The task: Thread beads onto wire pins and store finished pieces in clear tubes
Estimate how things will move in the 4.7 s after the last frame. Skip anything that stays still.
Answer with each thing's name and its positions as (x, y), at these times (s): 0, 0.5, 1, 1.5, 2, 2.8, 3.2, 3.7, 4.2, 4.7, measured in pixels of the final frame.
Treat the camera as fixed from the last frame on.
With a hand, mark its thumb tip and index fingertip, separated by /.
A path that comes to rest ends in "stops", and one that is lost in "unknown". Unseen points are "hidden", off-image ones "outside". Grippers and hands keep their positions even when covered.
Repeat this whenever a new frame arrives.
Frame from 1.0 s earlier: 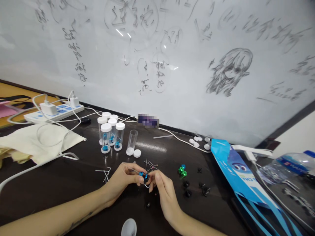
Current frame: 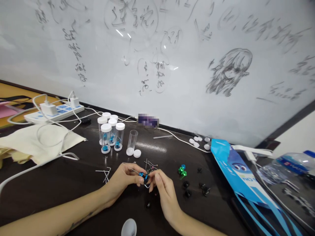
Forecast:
right hand: (156, 174)/(147, 182) (156, 173)/(146, 181) (154, 174)/(148, 189) (150, 179)/(148, 183) (150, 178)/(149, 187) (150, 178)/(148, 187) (147, 180)/(148, 185) (147, 179)/(148, 187) (145, 181)/(147, 183) (150, 178)/(145, 192)

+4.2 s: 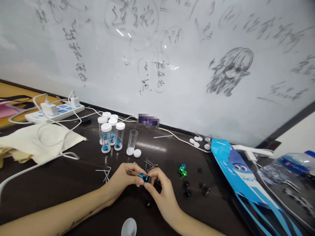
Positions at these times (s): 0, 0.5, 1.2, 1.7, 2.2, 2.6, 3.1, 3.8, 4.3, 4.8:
right hand: (145, 181)/(147, 183) (150, 177)/(145, 192) (150, 178)/(147, 188) (149, 178)/(149, 186) (147, 181)/(147, 182) (149, 178)/(148, 187) (148, 179)/(149, 184) stops

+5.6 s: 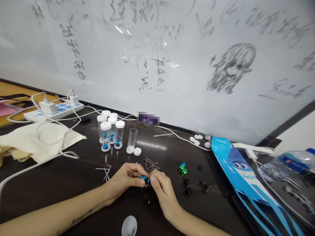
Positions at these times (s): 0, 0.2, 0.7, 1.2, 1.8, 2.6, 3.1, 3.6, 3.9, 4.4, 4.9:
right hand: (150, 177)/(150, 189) (148, 178)/(150, 185) stops

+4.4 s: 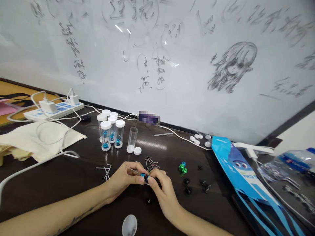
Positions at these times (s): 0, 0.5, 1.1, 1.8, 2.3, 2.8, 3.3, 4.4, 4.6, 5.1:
right hand: (148, 177)/(149, 184) (148, 177)/(149, 182) (148, 177)/(149, 180) (149, 175)/(149, 186) (150, 175)/(149, 186) (150, 175)/(150, 185) (151, 176)/(150, 179) (155, 171)/(149, 181) (155, 171)/(148, 179) (156, 171)/(149, 175)

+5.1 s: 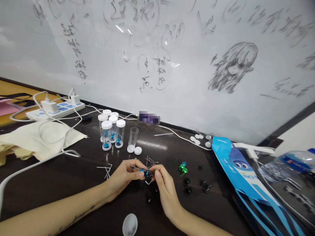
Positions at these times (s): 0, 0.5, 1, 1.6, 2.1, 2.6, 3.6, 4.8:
right hand: (156, 170)/(149, 175) (157, 170)/(149, 174) (156, 170)/(149, 173) (157, 170)/(149, 172) (157, 170)/(149, 173) (157, 170)/(149, 173) (157, 170)/(148, 174) (149, 176)/(148, 178)

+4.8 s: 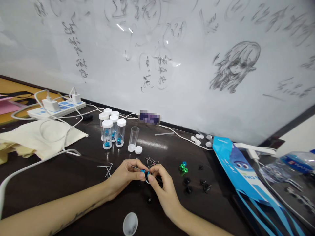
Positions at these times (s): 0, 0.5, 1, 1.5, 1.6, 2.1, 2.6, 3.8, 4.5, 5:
right hand: (150, 175)/(149, 177) (155, 170)/(150, 180) (156, 170)/(149, 183) (157, 169)/(150, 175) (157, 169)/(150, 172) (154, 170)/(150, 179) (151, 172)/(149, 181) stops

